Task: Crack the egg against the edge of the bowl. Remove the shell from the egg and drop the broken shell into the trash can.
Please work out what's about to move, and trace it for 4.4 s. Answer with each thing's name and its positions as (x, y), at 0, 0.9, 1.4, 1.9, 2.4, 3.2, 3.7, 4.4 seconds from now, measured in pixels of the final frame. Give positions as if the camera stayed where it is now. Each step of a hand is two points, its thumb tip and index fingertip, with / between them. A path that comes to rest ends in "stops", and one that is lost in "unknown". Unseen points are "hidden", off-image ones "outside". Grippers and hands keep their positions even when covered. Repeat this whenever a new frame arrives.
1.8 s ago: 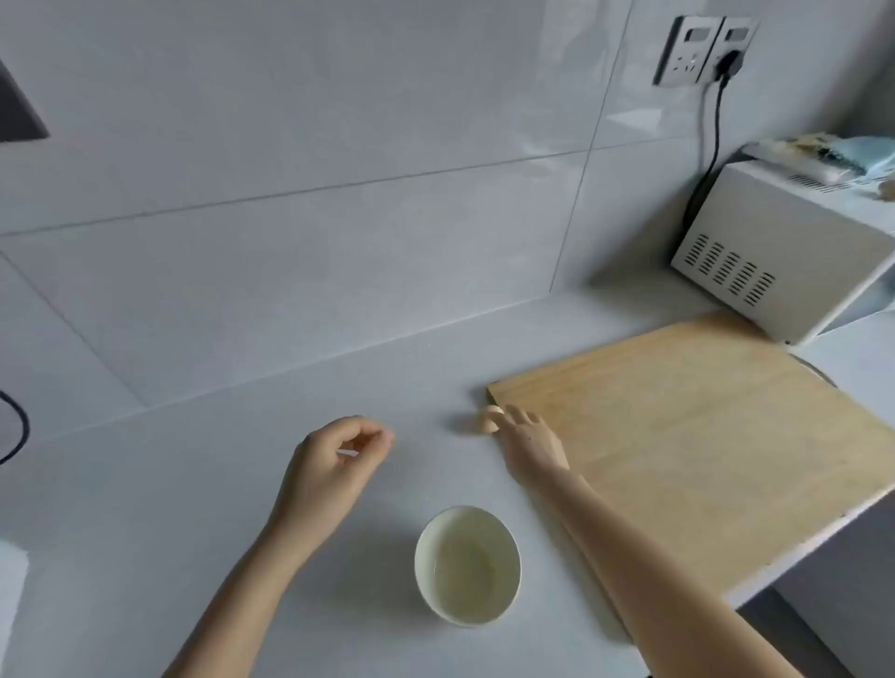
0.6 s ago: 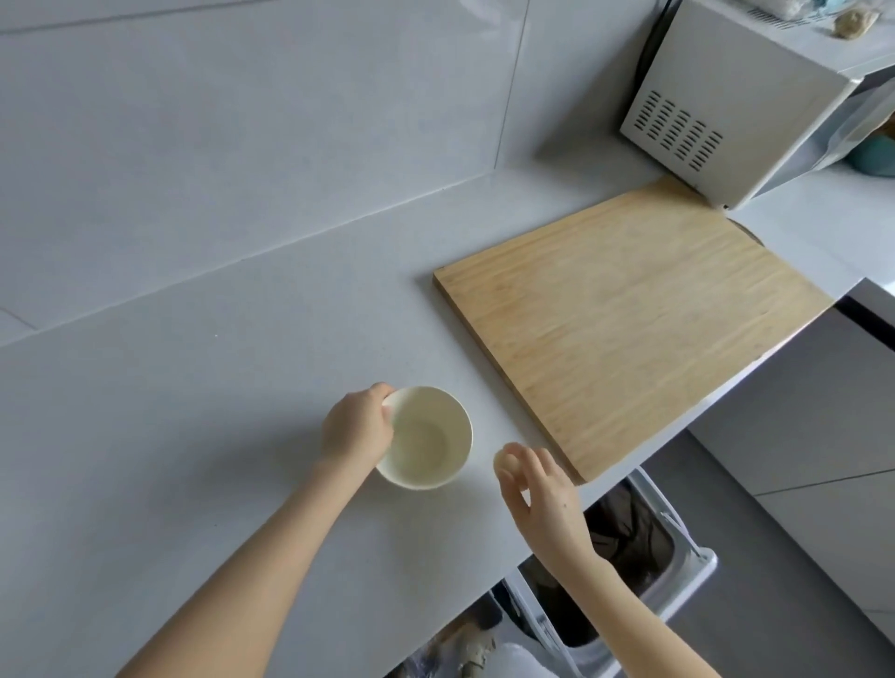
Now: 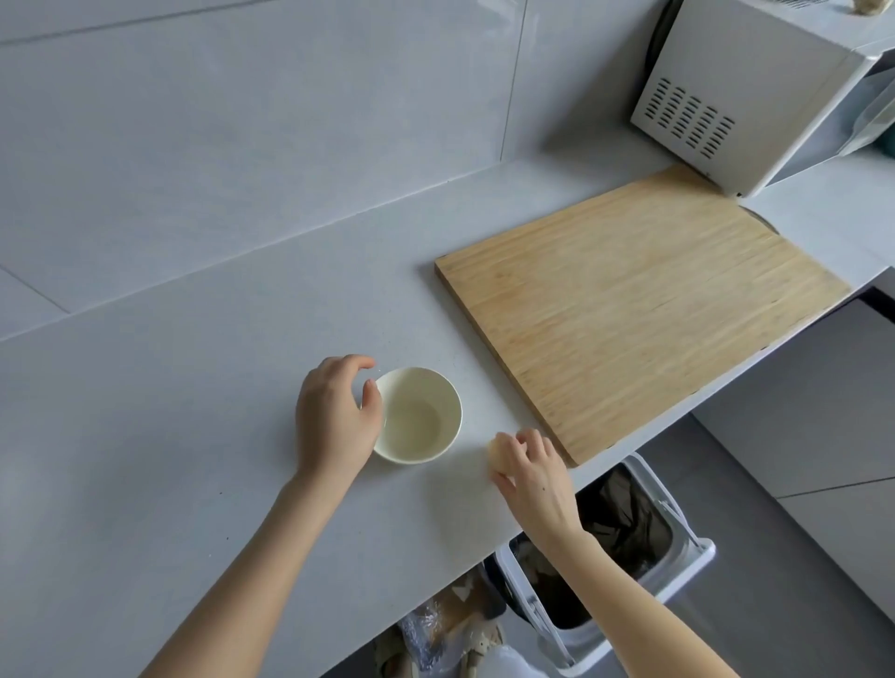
boiled egg: (499, 454) (506, 450) (513, 452) (525, 447) (525, 450) (528, 451) (546, 443) (560, 429)
left hand: (365, 382)/(367, 361) (377, 391)/(386, 380) (376, 393)/(389, 386) (385, 388)/(398, 383) (448, 414)/(455, 409) (529, 448)/(520, 434) (551, 439)/(538, 429) (581, 420)/(561, 407)
right hand: (496, 482)/(500, 447) (493, 467)/(504, 434) (501, 469)/(499, 433) (516, 468)/(522, 430) (507, 464)/(533, 433) (539, 448)/(536, 430) (572, 430)/(559, 424) (579, 423)/(563, 409)

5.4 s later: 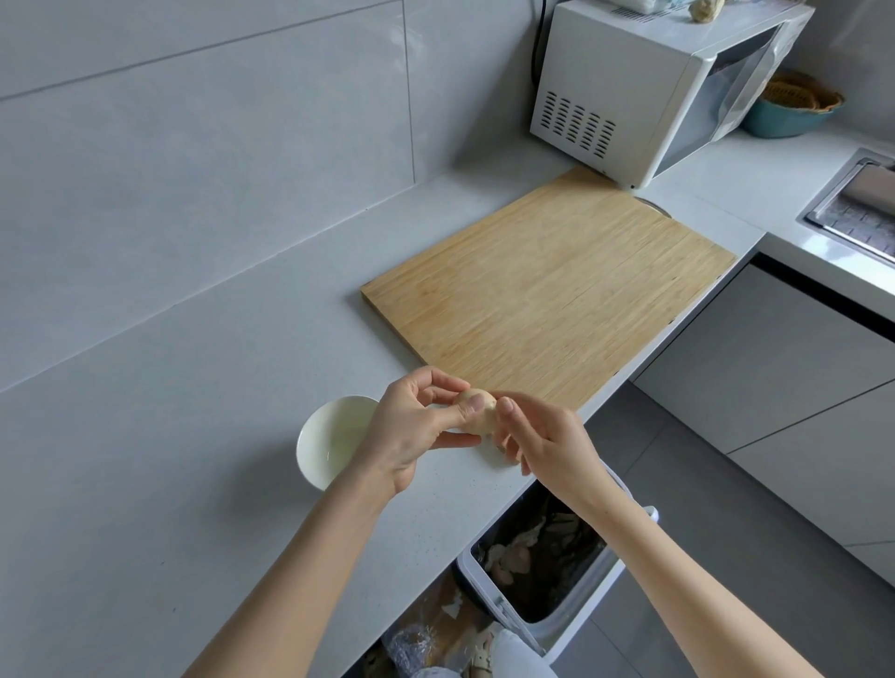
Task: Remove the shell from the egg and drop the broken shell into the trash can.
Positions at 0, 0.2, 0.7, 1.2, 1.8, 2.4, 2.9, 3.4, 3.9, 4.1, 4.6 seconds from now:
boiled egg: (478, 412) (480, 422) (495, 450) (524, 466) (527, 476) (533, 482) (539, 491) (541, 492) (538, 476) (540, 483) (537, 498)
left hand: (484, 400)/(469, 394) (490, 414)/(471, 406) (502, 445)/(484, 439) (525, 454)/(515, 448) (539, 471)/(522, 461) (533, 477)/(521, 468) (543, 474)/(528, 472) (543, 474)/(530, 472) (540, 473)/(536, 456) (544, 482)/(540, 466) (547, 487)/(530, 482)
right hand: (493, 401)/(477, 398) (497, 409)/(472, 403) (518, 442)/(494, 436) (539, 450)/(515, 444) (537, 465)/(523, 456) (566, 478)/(537, 467) (550, 477)/(528, 468) (565, 473)/(539, 472) (568, 479)/(546, 469) (559, 468)/(542, 463) (555, 485)/(546, 484)

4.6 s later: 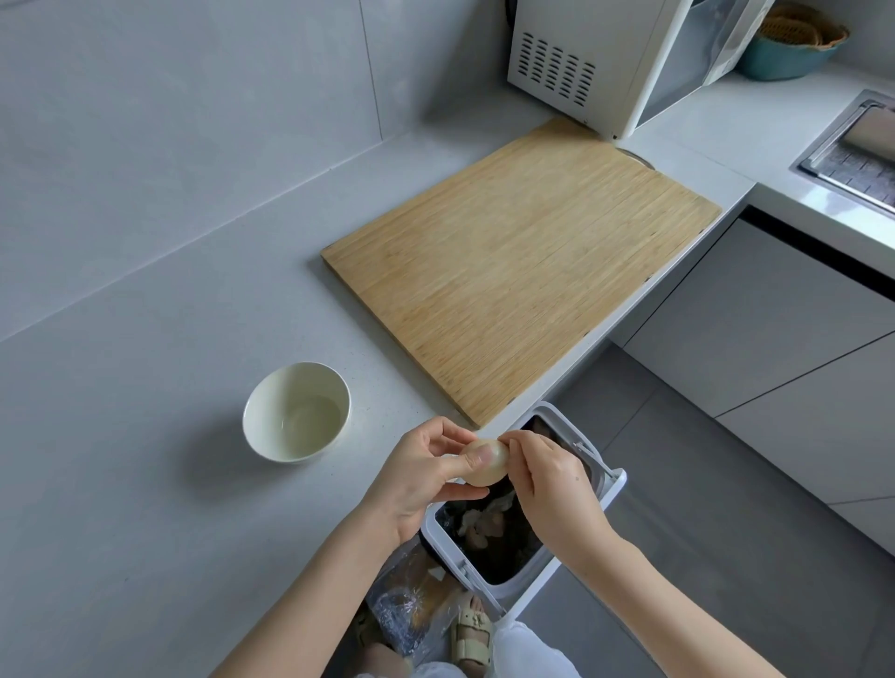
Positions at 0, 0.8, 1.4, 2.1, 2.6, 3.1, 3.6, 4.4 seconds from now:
boiled egg: (485, 461) (495, 449) (477, 449) (483, 449) (485, 452) (479, 452) (477, 445) (472, 443)
left hand: (494, 449)/(479, 445) (508, 449)/(494, 432) (485, 444)/(481, 431) (470, 425)/(488, 433) (502, 460)/(492, 438) (483, 452)/(473, 436) (464, 436)/(483, 440) (462, 431)/(488, 437)
right hand: (504, 447)/(498, 448) (517, 426)/(487, 432) (509, 436)/(472, 433) (505, 429)/(493, 412) (507, 428)/(489, 430) (515, 442)/(490, 430) (493, 426)/(485, 426) (495, 444)/(489, 443)

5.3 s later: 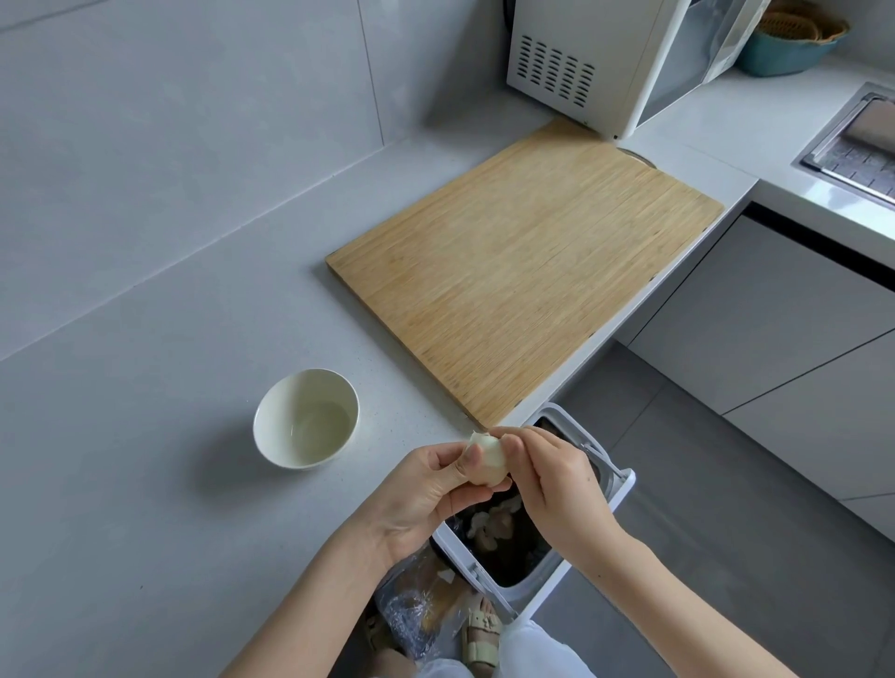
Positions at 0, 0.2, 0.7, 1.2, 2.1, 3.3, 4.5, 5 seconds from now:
boiled egg: (485, 459) (486, 455) (486, 457) (477, 477) (479, 477) (482, 476) (499, 478) (499, 474)
left hand: (485, 446)/(513, 451) (484, 447)/(507, 446) (493, 480)/(498, 430) (483, 440)/(498, 466) (482, 442)/(488, 469) (478, 449)/(488, 455) (496, 448)/(515, 464) (495, 449)/(498, 451)
right hand: (509, 435)/(487, 432) (537, 419)/(510, 435) (497, 442)/(488, 445) (473, 483)/(473, 453) (514, 456)/(515, 471) (534, 469)/(509, 458) (529, 445)/(521, 450) (526, 457)/(519, 452)

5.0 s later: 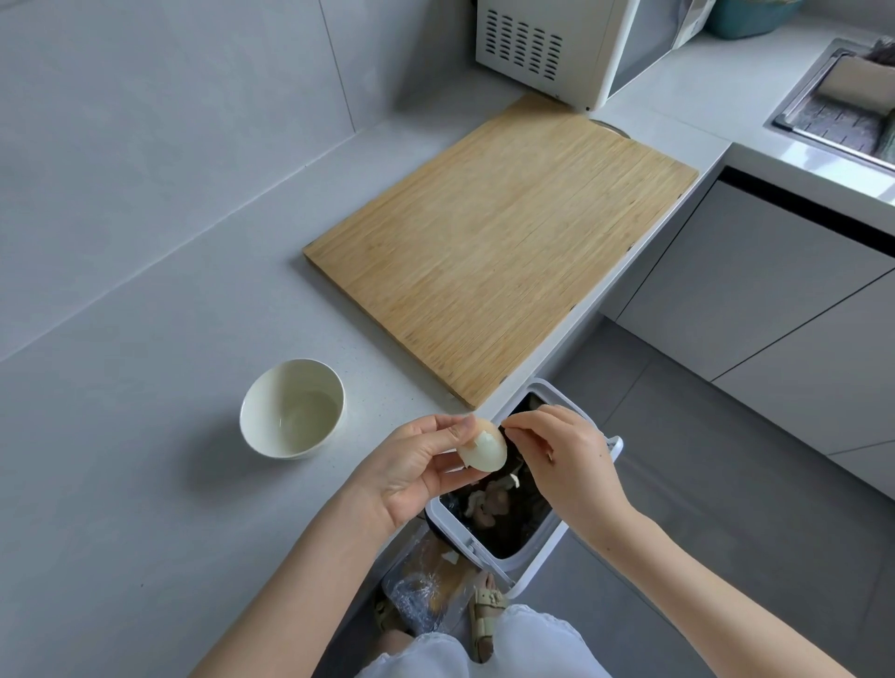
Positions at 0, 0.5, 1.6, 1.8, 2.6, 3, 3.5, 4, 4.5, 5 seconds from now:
right hand: (509, 428)/(502, 424) (482, 447)/(471, 414) (529, 426)/(507, 415) (493, 425)/(477, 408) (491, 434)/(493, 432) (511, 445)/(504, 441) (479, 434)/(477, 418) (478, 431)/(470, 420) (515, 439)/(502, 434) (481, 423)/(480, 411)

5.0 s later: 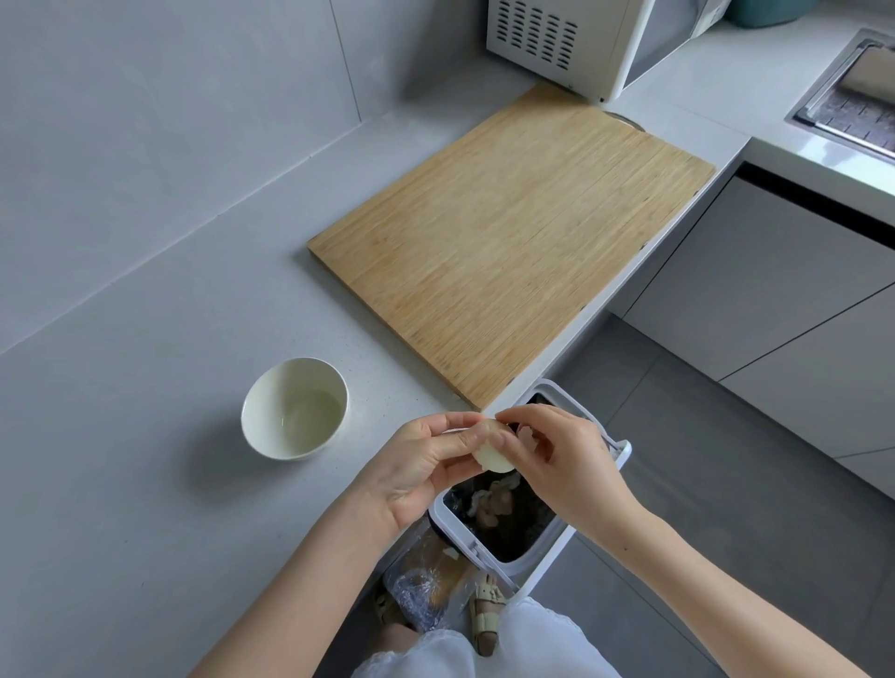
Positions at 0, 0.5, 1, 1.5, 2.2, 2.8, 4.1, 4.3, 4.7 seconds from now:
boiled egg: (494, 446) (492, 459) (486, 441) (484, 452) (473, 443) (468, 445) (475, 454) (478, 451) (485, 456)
left hand: (487, 427)/(496, 420) (492, 435)/(490, 430) (477, 420)/(487, 412) (486, 428)/(488, 422) (468, 421)/(481, 414) (472, 421)/(491, 412) (473, 430)/(497, 437) (476, 422)/(499, 431) (488, 430)/(509, 438)
right hand: (489, 432)/(488, 418) (499, 437)/(500, 443) (492, 424)/(489, 415) (491, 429)/(494, 440) (524, 423)/(500, 413) (473, 424)/(456, 407) (513, 425)/(500, 425) (490, 429)/(483, 417) (497, 432)/(492, 430)

